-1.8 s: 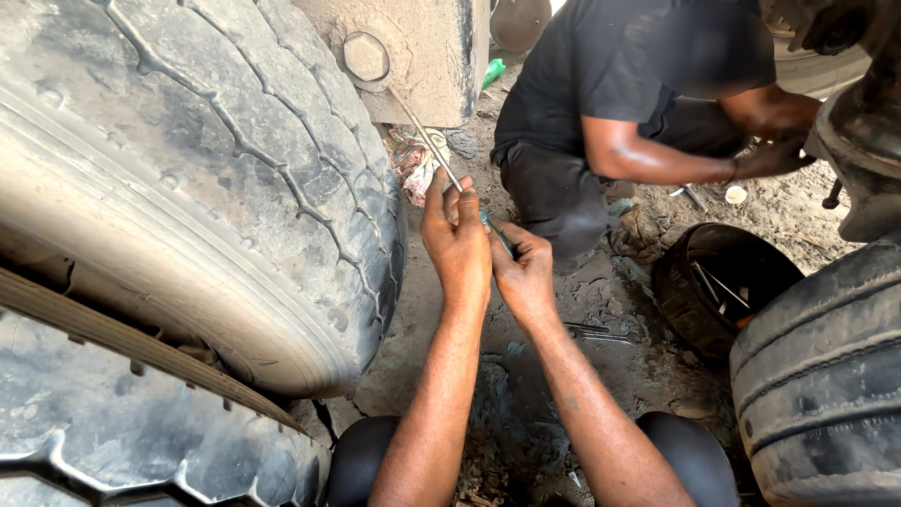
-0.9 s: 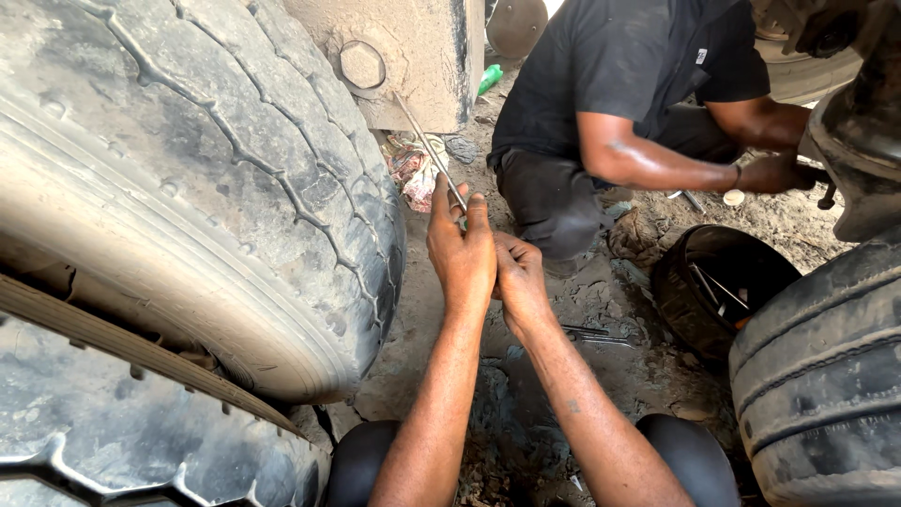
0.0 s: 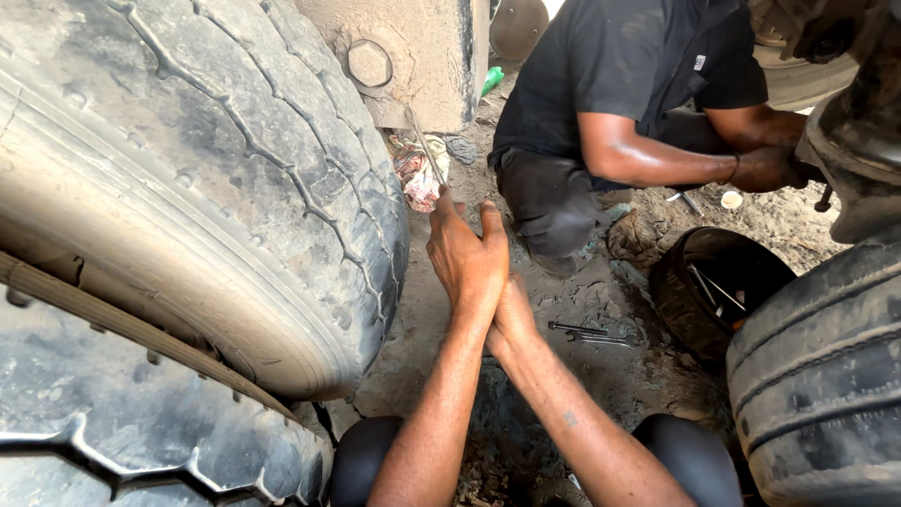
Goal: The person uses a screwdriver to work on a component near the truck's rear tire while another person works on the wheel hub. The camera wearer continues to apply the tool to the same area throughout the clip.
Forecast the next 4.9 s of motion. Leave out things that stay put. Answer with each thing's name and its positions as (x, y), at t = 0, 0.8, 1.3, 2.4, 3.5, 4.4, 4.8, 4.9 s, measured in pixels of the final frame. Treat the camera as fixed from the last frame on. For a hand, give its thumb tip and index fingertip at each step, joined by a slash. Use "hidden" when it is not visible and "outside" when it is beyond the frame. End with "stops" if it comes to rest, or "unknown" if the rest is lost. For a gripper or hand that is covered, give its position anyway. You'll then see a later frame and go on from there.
left hand: (490, 206)/(443, 188) (481, 202)/(440, 192) (474, 195)/(433, 180) (478, 192)/(434, 169) (470, 187)/(484, 206) (471, 190)/(472, 178) stops
right hand: (480, 262)/(467, 262) (476, 266)/(466, 273) (477, 247)/(468, 266) (481, 240)/(472, 255) (499, 233)/(493, 232) stops

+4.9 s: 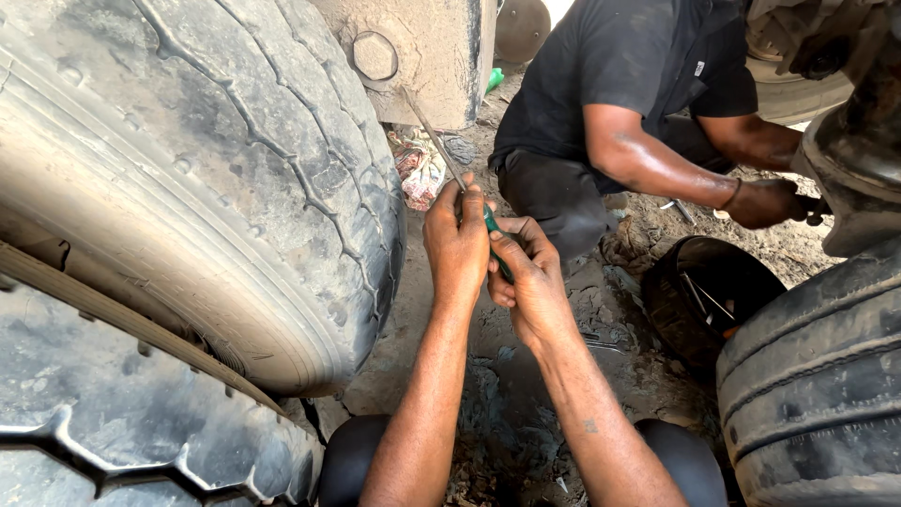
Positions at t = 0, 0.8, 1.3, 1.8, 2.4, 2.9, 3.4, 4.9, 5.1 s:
long screwdriver with green handle: (462, 184) (457, 186) (460, 184) (469, 194) (517, 218) (511, 177) (501, 177) (478, 182) (482, 179)
left hand: (472, 191)/(474, 177) (470, 192)/(471, 179) (476, 191)/(473, 175) (483, 197)/(476, 182) (515, 219)/(516, 224) (520, 206)/(496, 188) (500, 211)/(497, 200) (507, 232)/(471, 197) (508, 234)/(473, 198)
right hand: (497, 234)/(493, 230) (492, 236)/(489, 228) (497, 234)/(493, 228) (507, 238)/(495, 235) (513, 260)/(497, 263) (484, 258)/(488, 241) (480, 253)/(486, 243) (487, 246)/(480, 210) (484, 241)/(484, 205)

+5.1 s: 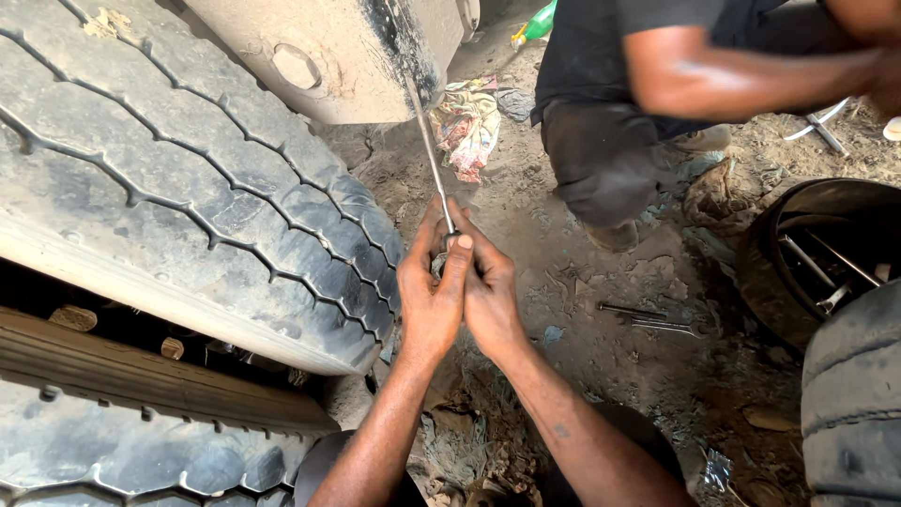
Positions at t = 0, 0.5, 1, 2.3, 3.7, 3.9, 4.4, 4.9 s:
long screwdriver with green handle: (438, 177) (442, 186) (441, 178) (445, 156) (446, 139) (442, 158) (443, 130) (443, 141)
left hand: (467, 240)/(436, 198) (471, 239)/(440, 199) (474, 237)/(438, 198) (475, 236)/(445, 196) (456, 233)/(439, 196) (456, 229)/(439, 189) (451, 230)/(438, 193) (447, 227)/(432, 190)
right hand: (448, 247)/(449, 204) (454, 233)/(454, 195) (453, 231)/(451, 193) (458, 214)/(455, 178) (458, 193)/(452, 157) (454, 201)/(449, 162) (451, 181)/(450, 142) (457, 190)/(450, 149)

